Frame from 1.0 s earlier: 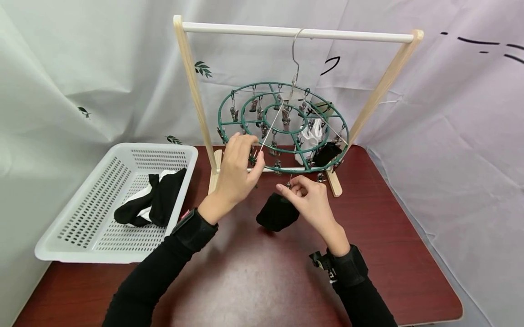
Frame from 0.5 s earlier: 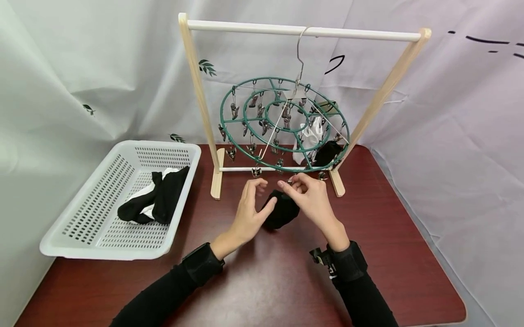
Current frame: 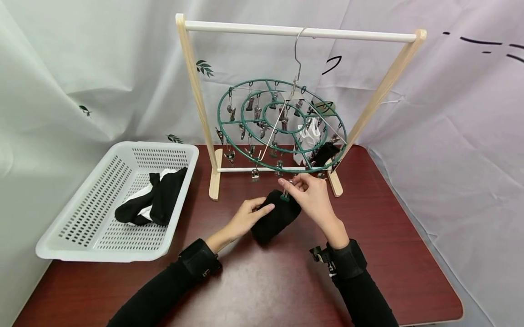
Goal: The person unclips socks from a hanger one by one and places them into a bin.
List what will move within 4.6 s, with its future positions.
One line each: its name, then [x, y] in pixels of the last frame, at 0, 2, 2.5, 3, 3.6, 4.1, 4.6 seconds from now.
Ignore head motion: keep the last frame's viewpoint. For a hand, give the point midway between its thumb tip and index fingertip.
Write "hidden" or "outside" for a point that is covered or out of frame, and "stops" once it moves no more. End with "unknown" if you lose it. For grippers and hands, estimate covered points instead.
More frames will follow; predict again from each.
black sock: [275, 216] hidden hidden hidden [151, 204] stops

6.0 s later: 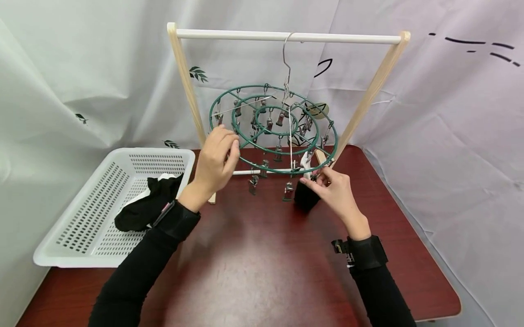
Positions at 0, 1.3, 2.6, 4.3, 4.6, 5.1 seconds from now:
black sock: [307, 195] [274, 205] [256, 205] hidden [155, 200] [155, 200]
left hand: [239, 143] [267, 195] [253, 202] unknown
right hand: [311, 181] [282, 193] [287, 194] stops

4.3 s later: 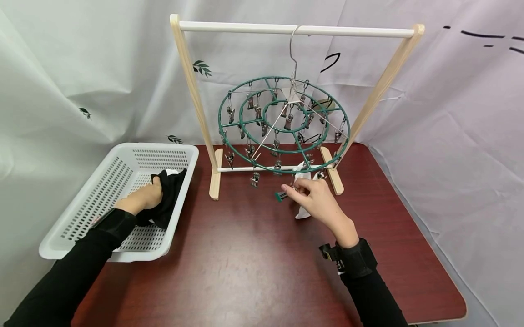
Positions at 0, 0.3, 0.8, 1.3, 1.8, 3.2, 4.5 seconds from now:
white sock: [303, 202] [303, 202] [303, 202] [303, 202] [303, 202] [266, 224] [160, 183]
right hand: [294, 195] [292, 195] [291, 195] [308, 191] [300, 191] [304, 195] [304, 194]

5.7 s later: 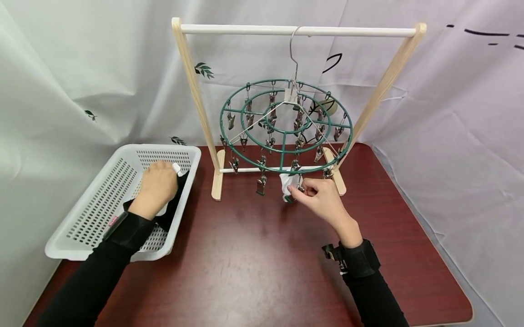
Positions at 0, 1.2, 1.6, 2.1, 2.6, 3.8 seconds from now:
white sock: [289, 185] [289, 185] [289, 185] [289, 185] [279, 202] [262, 205]
right hand: [303, 194] [302, 184] [289, 167] [285, 172] [283, 173] [288, 172]

